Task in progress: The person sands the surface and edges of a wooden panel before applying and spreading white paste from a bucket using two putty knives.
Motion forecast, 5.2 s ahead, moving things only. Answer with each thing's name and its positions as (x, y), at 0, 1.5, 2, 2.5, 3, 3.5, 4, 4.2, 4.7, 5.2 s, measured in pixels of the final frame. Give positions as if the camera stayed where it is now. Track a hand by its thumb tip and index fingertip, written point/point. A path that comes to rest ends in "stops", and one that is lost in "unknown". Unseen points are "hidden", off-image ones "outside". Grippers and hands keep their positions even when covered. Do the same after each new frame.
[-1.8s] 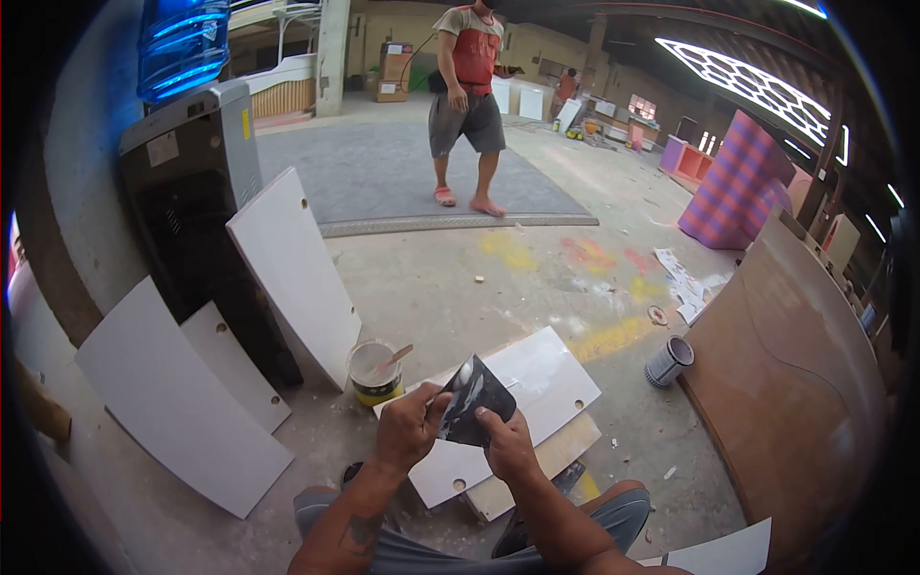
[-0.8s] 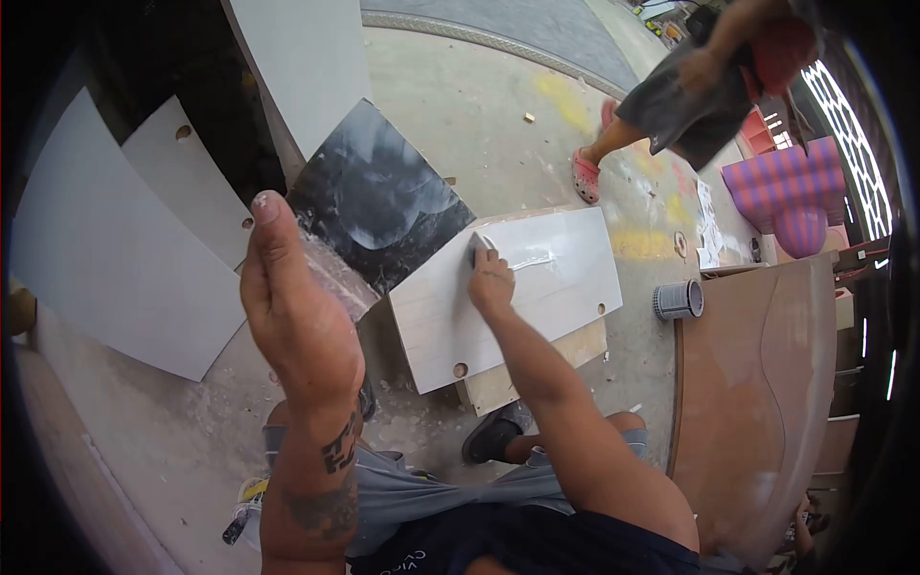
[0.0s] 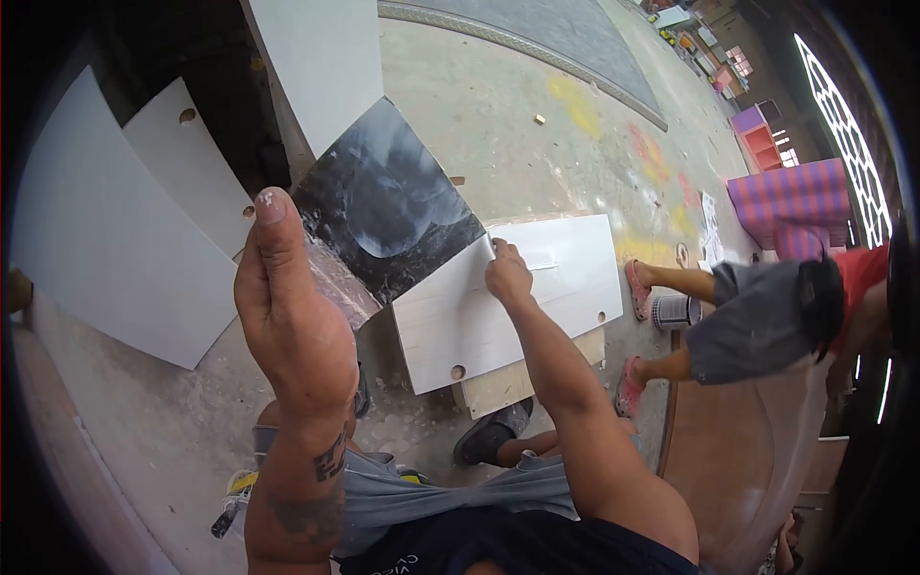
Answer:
wide putty knife with paste-stained handle: (382, 208) (366, 211) (375, 213) (374, 216) (356, 213) (357, 206) (348, 213) (360, 208) (385, 203) (447, 240)
dark steel putty scraper: (492, 247) (412, 267) (430, 255) (396, 297) (445, 250) (404, 254) (506, 244) (529, 240) (374, 276) (612, 256)
left hand: (265, 198)/(285, 188) (253, 192)/(326, 232) (269, 191)/(307, 184) (264, 195)/(336, 235) (234, 195)/(310, 224) (249, 201)/(281, 184) (224, 205)/(293, 186) (235, 194)/(310, 190) (276, 188)/(316, 171) (377, 204)/(411, 228)
right hand: (494, 264)/(494, 245) (423, 270)/(404, 256) (440, 265)/(424, 250) (415, 309)/(399, 289) (443, 267)/(446, 249) (396, 284)/(405, 261) (504, 261)/(506, 241) (523, 257)/(530, 241) (381, 306)/(379, 285) (612, 293)/(615, 246)

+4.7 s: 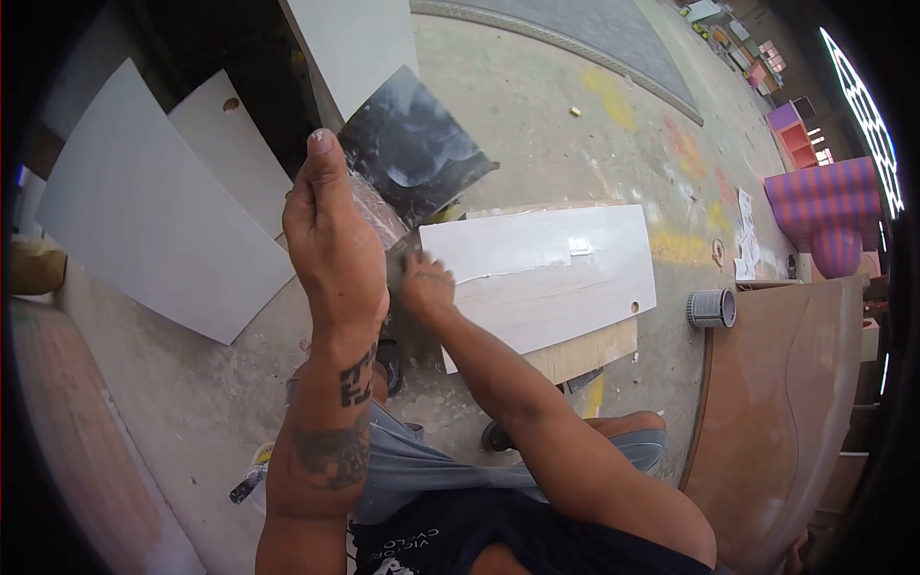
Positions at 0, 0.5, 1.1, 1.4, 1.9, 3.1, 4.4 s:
wide putty knife with paste-stained handle: (410, 155) (466, 191) (561, 253) (582, 262) (602, 263) (598, 248) (557, 196)
dark steel putty scraper: (410, 253) (624, 208) (635, 381) (635, 332) (664, 293) (677, 279) hidden
left hand: (316, 135)/(352, 133) (404, 158)/(434, 181) (500, 196)/(572, 202) (527, 209)/(583, 217) (546, 219)/(578, 235) (586, 222)/(560, 249) (558, 160)/(531, 186)
right hand: (416, 281)/(415, 262) (626, 245)/(626, 199) (595, 389)/(635, 387) (609, 342)/(644, 346) (653, 317)/(667, 286) (675, 293)/(677, 275) (641, 218)/(644, 217)

